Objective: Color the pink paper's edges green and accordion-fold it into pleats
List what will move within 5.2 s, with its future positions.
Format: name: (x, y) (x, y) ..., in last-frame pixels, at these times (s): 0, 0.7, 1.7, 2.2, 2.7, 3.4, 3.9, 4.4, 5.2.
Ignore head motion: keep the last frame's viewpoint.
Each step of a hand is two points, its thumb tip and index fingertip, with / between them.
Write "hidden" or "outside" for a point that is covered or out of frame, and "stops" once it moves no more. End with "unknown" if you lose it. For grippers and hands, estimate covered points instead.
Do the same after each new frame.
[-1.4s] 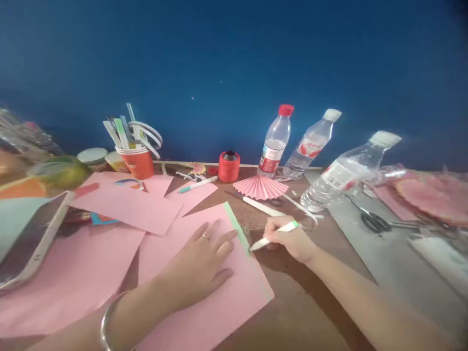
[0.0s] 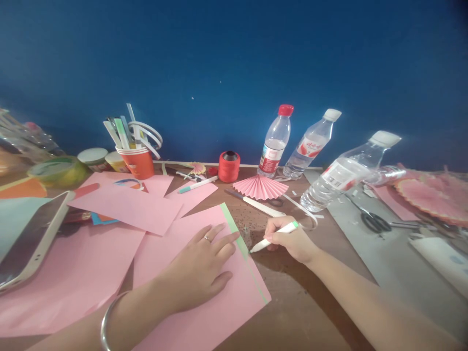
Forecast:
left hand: (230, 272)/(234, 257) (231, 272)/(235, 257) (227, 260)/(232, 252) (227, 260)/(232, 252) (228, 260)/(232, 251) (230, 261)/(233, 251) (228, 261)/(233, 250) (229, 261)/(233, 250) (222, 258)/(236, 258)
right hand: (266, 238)/(272, 242) (265, 238)/(269, 240) (262, 232)/(264, 234) (265, 233)/(270, 237) (266, 234)/(269, 236) (266, 238)/(269, 241) (265, 240)/(268, 242) (268, 241)/(273, 244) (266, 234)/(271, 237)

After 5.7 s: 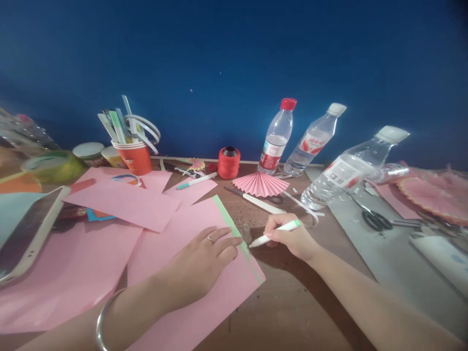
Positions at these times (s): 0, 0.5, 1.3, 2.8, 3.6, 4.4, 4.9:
left hand: (219, 257)/(234, 259) (220, 257)/(234, 257) (218, 249)/(233, 247) (217, 249)/(232, 248) (219, 250)/(236, 245) (216, 250)/(233, 246) (217, 249)/(232, 249)

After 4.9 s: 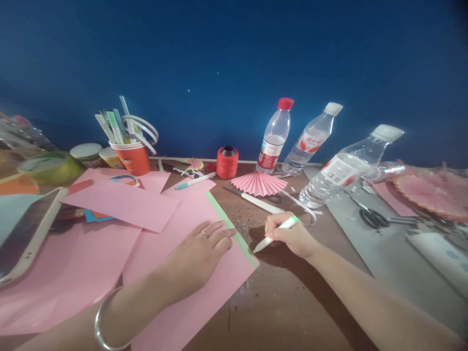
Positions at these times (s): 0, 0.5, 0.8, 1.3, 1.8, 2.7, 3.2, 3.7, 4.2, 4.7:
right hand: (271, 237)/(275, 241) (276, 229)/(280, 233) (276, 229)/(280, 233) (264, 229)/(269, 234) (266, 231)/(273, 236) (270, 236)/(275, 240) stops

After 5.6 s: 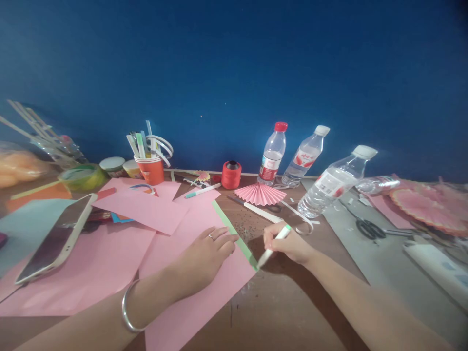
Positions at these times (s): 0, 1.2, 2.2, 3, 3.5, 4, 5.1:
pink paper sheet with green edge: (197, 264) (218, 275) (237, 279) (228, 288) (212, 289) stops
white marker with green tip and band: (273, 247) (291, 221) (291, 223) (290, 219) (277, 227) (270, 232) (270, 233)
left hand: (224, 251)/(238, 247) (236, 290)/(241, 275) outside (233, 269)/(229, 253) (233, 274)/(232, 257) (228, 278)/(235, 260) (227, 278)/(239, 257)
right hand: (271, 247)/(274, 249) (287, 215)/(291, 222) (287, 217)/(290, 224) (278, 215)/(272, 215) (266, 224)/(268, 229) (261, 227)/(266, 238) (260, 229)/(267, 238)

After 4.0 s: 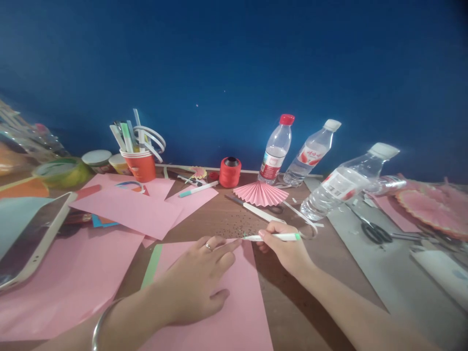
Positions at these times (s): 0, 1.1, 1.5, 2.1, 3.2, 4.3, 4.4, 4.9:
pink paper sheet with green edge: (203, 300) (203, 302) (203, 303) (204, 303) (205, 299) (208, 292) stops
left hand: (224, 290)/(233, 269) (223, 289)/(237, 265) (225, 289)/(238, 263) (223, 288)/(239, 261) (225, 278)/(239, 257) (228, 272)/(235, 261) stops
right hand: (261, 231)/(267, 243) (260, 233)/(268, 244) (261, 232)/(268, 243) (262, 236)/(270, 249) (261, 234)/(270, 246) (269, 224)/(268, 235) (263, 232)/(266, 238) (262, 234)/(270, 246)

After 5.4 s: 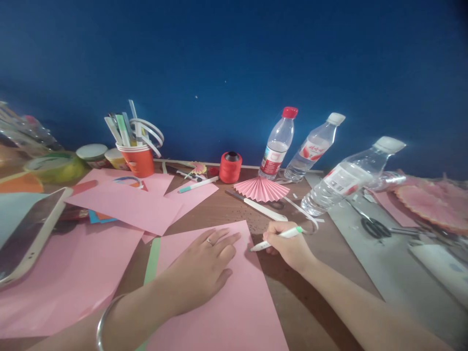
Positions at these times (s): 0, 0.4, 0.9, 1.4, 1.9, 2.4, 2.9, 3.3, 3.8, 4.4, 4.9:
pink paper sheet with green edge: (209, 289) (209, 288) (210, 284) (210, 286) (208, 280) (207, 278) (207, 278) (207, 279) (206, 278) (203, 267) (203, 267)
white marker with green tip and band: (277, 239) (283, 227) (275, 237) (279, 244) (276, 235) (275, 237) (273, 237) (278, 241) (278, 242) (275, 237) (277, 242)
left hand: (231, 268)/(239, 253) (229, 267)/(235, 256) (230, 275)/(237, 255) (233, 276)/(235, 259) (234, 285)/(234, 257) (234, 283)/(235, 259) (234, 283)/(234, 260) (233, 281)/(234, 259) (234, 282)/(235, 259) (232, 274)/(233, 256) (232, 275)/(234, 255)
right hand: (266, 237)/(276, 247) (276, 222)/(283, 233) (265, 231)/(273, 242) (270, 238)/(280, 246) (264, 235)/(266, 237) (265, 234)/(272, 243) (264, 234)/(271, 244) (269, 239)/(276, 247) (268, 242)/(274, 250) (265, 233)/(273, 244) (267, 242)/(275, 250)

